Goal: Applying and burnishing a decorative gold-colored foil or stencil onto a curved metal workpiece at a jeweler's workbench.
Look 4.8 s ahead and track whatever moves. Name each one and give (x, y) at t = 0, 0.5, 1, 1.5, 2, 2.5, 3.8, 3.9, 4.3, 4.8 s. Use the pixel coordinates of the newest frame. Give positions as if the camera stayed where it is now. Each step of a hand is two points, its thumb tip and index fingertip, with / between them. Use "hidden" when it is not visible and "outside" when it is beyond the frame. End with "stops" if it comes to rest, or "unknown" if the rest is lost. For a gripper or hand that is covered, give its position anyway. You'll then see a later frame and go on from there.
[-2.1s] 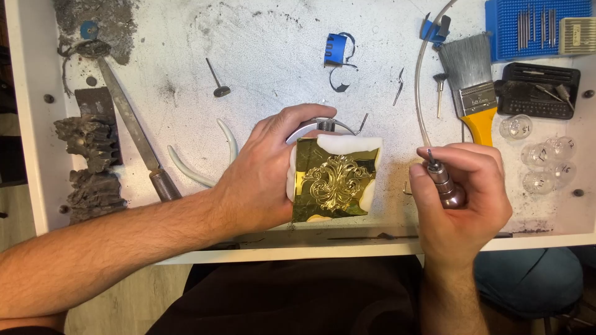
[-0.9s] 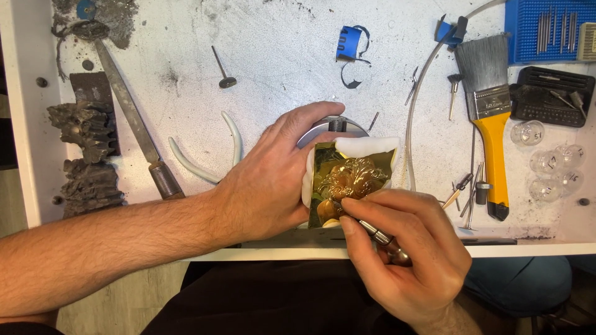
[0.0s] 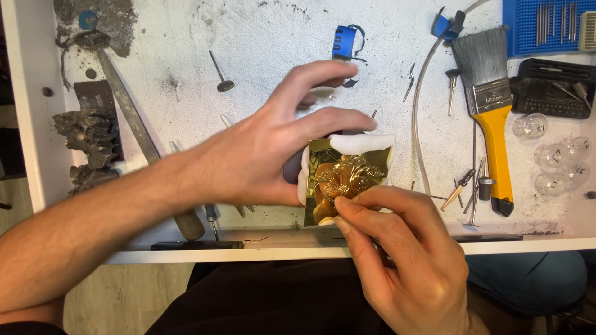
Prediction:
left hand: (321, 184)/(368, 127) (346, 206)/(370, 158) (349, 203)/(368, 157) (350, 202)/(364, 143) (349, 197)/(362, 141) (351, 191)/(362, 138) (350, 208)/(343, 133) (348, 211)/(342, 134) (346, 226)/(344, 139) (318, 232)/(322, 131)
right hand: (344, 217)/(346, 203) (346, 220)/(346, 202) (347, 218)/(346, 205) (346, 217)/(347, 207) (348, 215)/(349, 205) (347, 216)/(349, 207) (349, 218)/(351, 210) (348, 218)/(351, 210) (352, 220)/(353, 210) (356, 218)/(358, 214)

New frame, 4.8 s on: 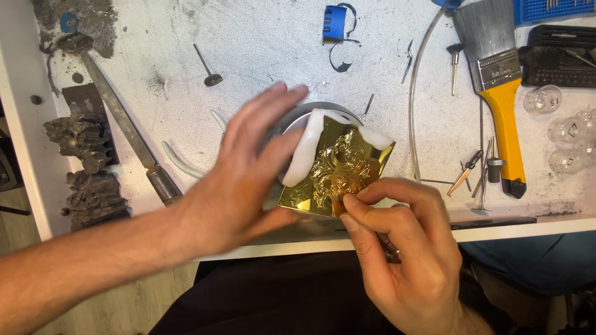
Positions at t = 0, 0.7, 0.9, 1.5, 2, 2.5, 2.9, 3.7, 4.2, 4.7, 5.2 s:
metal engraving handpiece with air hose: (387, 245) (397, 236) (398, 236) (400, 235) (397, 237) (396, 239) (393, 239) (388, 240) (463, 209) (455, 204) (454, 205)
left hand: (317, 225)/(309, 121) (300, 168)/(371, 154) (322, 187)/(382, 146) (332, 192)/(380, 151) (327, 187)/(380, 148) (336, 192)/(381, 143) (338, 196)/(377, 128) (353, 180)/(361, 114) (331, 190)/(378, 117) (302, 151)/(334, 86) (367, 110)/(363, 85)
right hand: (351, 210)/(353, 205) (356, 206)/(359, 202) (357, 211)/(356, 202) (357, 214)/(354, 206) (358, 215)/(350, 204) (356, 212)/(354, 206) (355, 210)/(362, 211) (356, 204)/(363, 209) (450, 186)/(460, 190) (432, 180)/(441, 171) (432, 179)/(440, 170)

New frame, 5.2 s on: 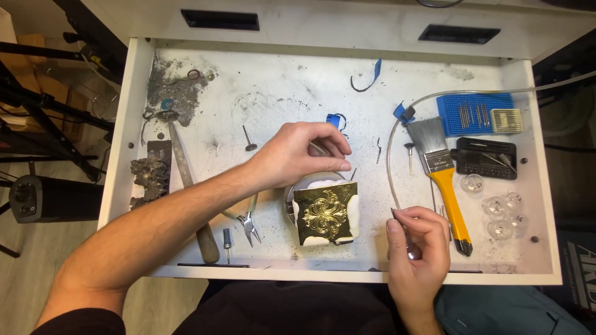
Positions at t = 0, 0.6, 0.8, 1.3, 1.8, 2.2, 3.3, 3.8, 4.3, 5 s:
metal engraving handpiece with air hose: (409, 242) (405, 243) (407, 244) (406, 244) (406, 243) (400, 241) (393, 242) stops
left hand: (349, 171)/(348, 157) (320, 282)/(324, 180) (322, 261)/(327, 159) (295, 231)/(320, 183) (327, 254)/(330, 169) (329, 240)/(337, 205) (329, 239)/(335, 202) (329, 240)/(335, 204) (332, 238)/(334, 191) (333, 237)/(335, 196)
right hand: (393, 223)/(398, 217) (390, 226)/(392, 218) (391, 227)/(393, 219) (390, 226)/(392, 220) (389, 225)/(392, 219) (382, 226)/(384, 220) (376, 226)/(378, 222) (374, 227)/(378, 222) (375, 223)/(379, 220) (377, 222)/(381, 221)

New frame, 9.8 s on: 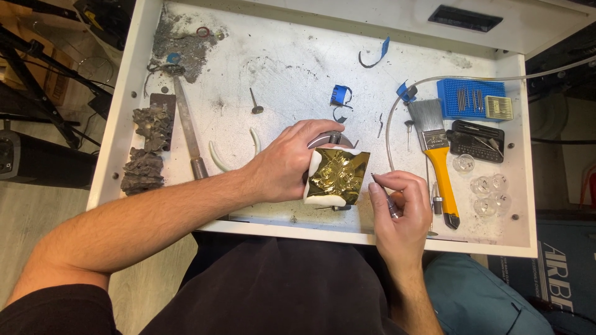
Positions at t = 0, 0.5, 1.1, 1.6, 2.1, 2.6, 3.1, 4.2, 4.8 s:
engraved gold plate mounted on a ball vise: (336, 176) (336, 176) (336, 176) (336, 175) (336, 175) (335, 175) (333, 175) (327, 164) (327, 162)

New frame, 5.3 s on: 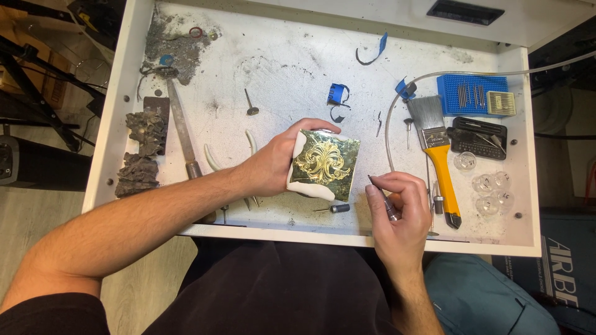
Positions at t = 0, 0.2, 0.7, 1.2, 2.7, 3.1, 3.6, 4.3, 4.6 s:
engraved gold plate mounted on a ball vise: (324, 164) (325, 164) (326, 165) (328, 169) (329, 178) stops
left hand: (328, 194)/(335, 152) (330, 189)/(336, 153) (330, 185)/(335, 156) (333, 182)/(338, 153) (334, 187)/(345, 153) (332, 184)/(346, 155) (332, 187)/(344, 157) stops

